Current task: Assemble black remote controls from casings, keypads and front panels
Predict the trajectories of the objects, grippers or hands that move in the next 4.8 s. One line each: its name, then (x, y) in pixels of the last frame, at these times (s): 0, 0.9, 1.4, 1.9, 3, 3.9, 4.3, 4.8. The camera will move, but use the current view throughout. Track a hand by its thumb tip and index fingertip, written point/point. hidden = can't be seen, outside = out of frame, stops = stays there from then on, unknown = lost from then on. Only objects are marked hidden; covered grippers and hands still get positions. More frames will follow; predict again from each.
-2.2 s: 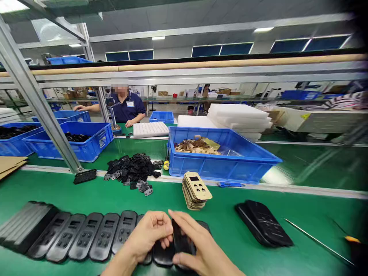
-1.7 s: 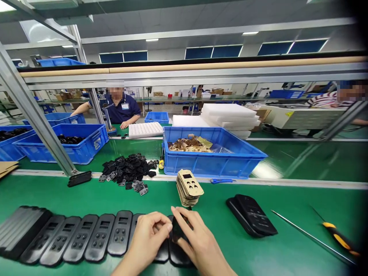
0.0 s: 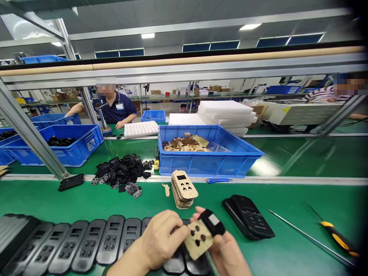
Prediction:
black front panel: (210, 223) (262, 235) (252, 234) (242, 233) (225, 247) outside (214, 241) (207, 237)
black remote casing with keypad: (197, 262) (197, 262) (197, 262) (197, 262) (192, 255) (201, 275) (173, 238) (169, 235)
tan backing paper: (197, 238) (158, 200) (167, 190) hidden hidden hidden hidden hidden
left hand: (183, 229)/(189, 229) (156, 193)/(158, 197) (168, 186)/(164, 186) (177, 153)/(180, 143) outside/(169, 211) outside/(199, 246) (171, 228)/(166, 206) (158, 231)/(161, 210)
right hand: (220, 237)/(202, 211) (287, 234)/(256, 210) unknown

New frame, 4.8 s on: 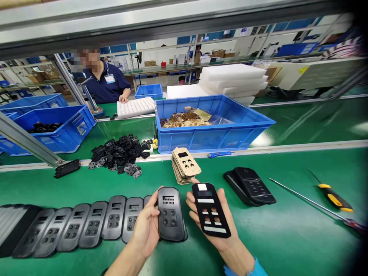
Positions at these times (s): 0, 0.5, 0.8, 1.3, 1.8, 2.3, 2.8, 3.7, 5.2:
black front panel: (210, 210) (230, 212) (220, 212) (182, 218) (181, 219) (181, 218) (179, 220) (193, 209) (258, 184)
black remote casing with keypad: (171, 214) (193, 228) (177, 217) (171, 218) (171, 220) (172, 217) (177, 224) (190, 212) (258, 189)
left hand: (160, 209)/(162, 187) (172, 225)/(176, 200) (167, 213)/(168, 189) (170, 206)/(170, 192) (171, 208)/(171, 194) (177, 212)/(172, 193) (183, 226)/(170, 195) (173, 216)/(171, 195) (171, 211)/(165, 215)
right hand: (215, 186)/(194, 179) (238, 186)/(210, 179) (222, 187)/(200, 179) (186, 201)/(182, 190) (185, 204)/(179, 192) (185, 205)/(182, 189) (183, 205)/(178, 196) (202, 192)/(197, 184) (191, 217)/(191, 188)

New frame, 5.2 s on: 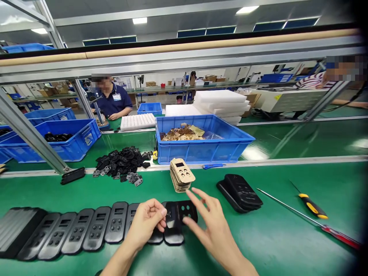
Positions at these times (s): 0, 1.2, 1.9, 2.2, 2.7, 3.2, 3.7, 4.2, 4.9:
black front panel: (181, 213) (224, 202) (209, 231) (184, 232) (177, 235) (176, 236) (176, 238) (178, 231) (244, 185)
black remote casing with keypad: (173, 229) (173, 229) (176, 226) (172, 233) (167, 236) (173, 239) (174, 242) (177, 234) (243, 190)
tan backing paper: hidden (160, 183) (166, 176) stops
left hand: (170, 209)/(165, 215) (167, 205)/(168, 196) (182, 254)/(162, 197) (166, 223)/(167, 208) (168, 227)/(168, 210) (173, 234)/(170, 211) (177, 243)/(170, 210) (196, 263)/(175, 209) (185, 259)/(185, 234)
right hand: (187, 217)/(187, 191) (240, 200)/(226, 190) (222, 214)/(197, 200) (188, 220)/(186, 203) (183, 222)/(180, 206) (182, 226)/(181, 206) (181, 228)/(179, 209) (184, 223)/(183, 208) (244, 172)/(244, 171)

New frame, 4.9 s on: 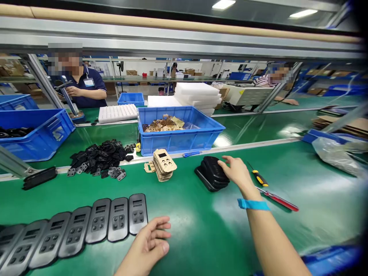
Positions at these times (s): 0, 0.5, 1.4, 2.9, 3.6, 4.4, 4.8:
black front panel: hidden (162, 159) (159, 234) (205, 202) (181, 228) (156, 231) (155, 230)
black remote casing with keypad: (137, 213) (137, 213) (137, 213) (139, 215) (152, 228) (147, 235) (151, 233)
left hand: (168, 243)/(168, 219) (168, 237)/(167, 218) (157, 229)/(152, 232) (140, 247)/(140, 190) (137, 220)/(143, 203) (144, 223)/(145, 205) (150, 229)/(146, 205)
right hand: (217, 158)/(216, 157) (175, 172)/(164, 168) (155, 269)/(152, 220) (229, 196)/(200, 182) (175, 206)/(169, 193) (159, 214)/(154, 200) (158, 213)/(155, 194)

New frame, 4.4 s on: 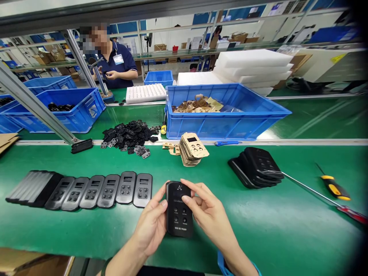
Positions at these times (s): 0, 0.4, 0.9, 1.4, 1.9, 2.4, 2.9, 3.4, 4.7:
black front panel: (180, 209) (179, 208) (180, 211) (177, 212) (176, 209) (180, 204) (181, 203) (271, 155) (270, 160)
black remote casing with keypad: (170, 209) (175, 209) (178, 214) (175, 215) (175, 213) (178, 207) (180, 206) (269, 160) (270, 163)
left hand: (168, 199)/(169, 183) (175, 205)/(171, 183) (175, 201)/(174, 184) (170, 190)/(177, 187) (179, 209)/(176, 187) (193, 225)/(182, 194) (183, 209)/(178, 196) (177, 210)/(180, 199) (172, 202)/(167, 206)
right hand: (185, 195)/(180, 180) (183, 194)/(181, 176) (185, 197)/(180, 182) (182, 201)/(176, 189) (183, 197)/(179, 186) (186, 196)/(185, 184) (186, 197)/(186, 183) (279, 145)/(271, 143) (183, 217)/(180, 185)

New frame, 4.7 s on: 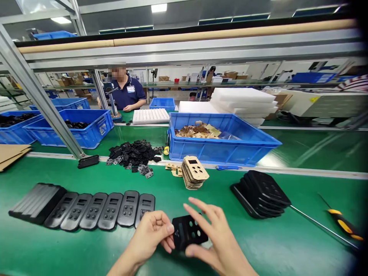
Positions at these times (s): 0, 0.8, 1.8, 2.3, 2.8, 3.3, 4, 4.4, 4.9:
black front panel: (189, 232) (270, 216) (217, 241) (214, 242) (210, 240) (208, 240) (177, 233) stops
black remote casing with keypad: (145, 209) (145, 209) (173, 229) (174, 233) (175, 236) (174, 234) (167, 233) (172, 235) (173, 234)
tan backing paper: hidden (173, 211) (163, 169) stops
left hand: (177, 224)/(171, 230) (168, 206)/(164, 211) (170, 224)/(168, 204) (177, 244)/(169, 209) (170, 227)/(170, 212) (171, 225)/(170, 213) (167, 221)/(169, 214) stops
right hand: (187, 245)/(184, 208) (286, 217)/(265, 200) (245, 233)/(209, 202) (236, 228)/(203, 204) (216, 218)/(197, 202) (202, 218)/(198, 201) (183, 220)/(180, 205) (181, 221)/(179, 206) (185, 220)/(181, 206)

